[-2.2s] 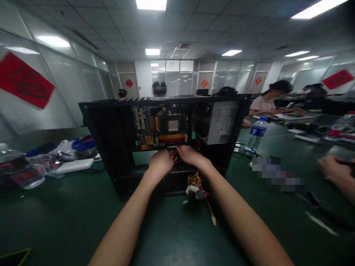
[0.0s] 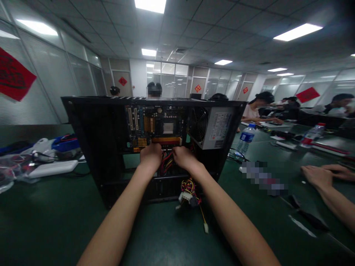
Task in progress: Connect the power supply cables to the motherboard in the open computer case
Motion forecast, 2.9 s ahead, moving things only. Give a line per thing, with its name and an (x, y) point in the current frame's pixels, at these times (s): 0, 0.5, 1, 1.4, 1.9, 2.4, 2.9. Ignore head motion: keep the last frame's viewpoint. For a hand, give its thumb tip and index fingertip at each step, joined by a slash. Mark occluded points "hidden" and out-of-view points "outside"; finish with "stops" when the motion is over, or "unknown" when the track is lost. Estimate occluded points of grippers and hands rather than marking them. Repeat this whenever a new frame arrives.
multicolored power supply cable bundle: (183, 181) (181, 179) (185, 182) (187, 186) (172, 169) (168, 159) (163, 160)
left hand: (161, 151)/(158, 152) (161, 149)/(158, 150) (164, 151)/(163, 153) (194, 180)/(187, 178) (173, 157)/(175, 158) (163, 148)/(169, 146) (162, 172)/(172, 163)
right hand: (174, 153)/(173, 156) (172, 148)/(174, 152) (170, 156)/(171, 159) (204, 173)/(202, 178) (190, 175)/(188, 172) (180, 173)/(177, 160) (176, 149)/(174, 136)

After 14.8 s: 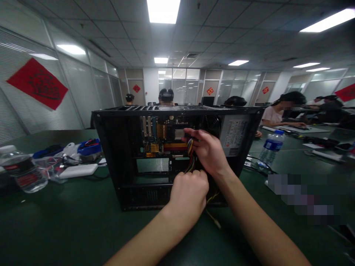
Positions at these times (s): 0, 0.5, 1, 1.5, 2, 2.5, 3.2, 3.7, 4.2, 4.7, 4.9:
multicolored power supply cable bundle: (193, 163) (186, 155) (184, 158) (185, 159) (194, 166) (185, 162) (189, 162) (192, 161) (197, 165) (197, 170) (200, 168)
left hand: (199, 185)/(202, 183) (174, 158)/(177, 158) (179, 164)/(180, 167) (175, 168)/(182, 156) (185, 157)/(191, 152) (180, 146)/(179, 139) (187, 146)/(184, 136) (187, 146)/(188, 141) (194, 158)/(190, 138) (195, 178)/(197, 133) (185, 171)/(191, 146)
right hand: (195, 133)/(191, 139) (214, 130)/(210, 130) (191, 143)/(181, 139) (191, 166)/(202, 171) (190, 147)/(196, 160) (186, 150)/(189, 161) (191, 145)/(192, 156) (191, 143)/(186, 152) (195, 155)/(180, 147) (195, 171)/(180, 163) (205, 174)/(194, 169)

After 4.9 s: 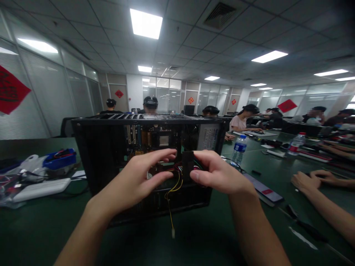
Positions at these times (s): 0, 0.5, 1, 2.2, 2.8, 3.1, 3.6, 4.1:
multicolored power supply cable bundle: (183, 171) (180, 179) (176, 179) (169, 175) (170, 171) (168, 167) (170, 164) (173, 167)
left hand: (170, 175)/(175, 152) (157, 181)/(159, 174) (150, 162)/(153, 167) (153, 158)/(156, 160) (151, 151)/(152, 159) (158, 154)/(160, 158) (163, 159)/(167, 155) (160, 168)/(167, 166)
right hand: (187, 175)/(177, 172) (204, 231)/(200, 221) (203, 244)/(187, 224) (176, 259)/(168, 245) (206, 164)/(193, 183) (179, 171)/(177, 163) (180, 161)/(179, 162) (180, 155)/(181, 160)

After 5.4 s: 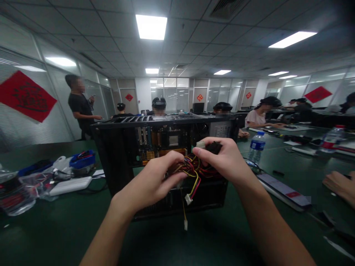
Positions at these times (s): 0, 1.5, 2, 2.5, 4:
multicolored power supply cable bundle: (191, 169) (179, 171) (204, 191) (201, 192) (194, 179)
left hand: (185, 175)/(186, 168) (175, 179)/(175, 176) (202, 179)/(204, 183) (202, 175)/(203, 184) (185, 157)/(188, 147)
right hand: (189, 153)/(196, 156) (182, 159)/(186, 161) (203, 133)/(191, 147) (199, 138)/(187, 151) (187, 152)/(185, 144)

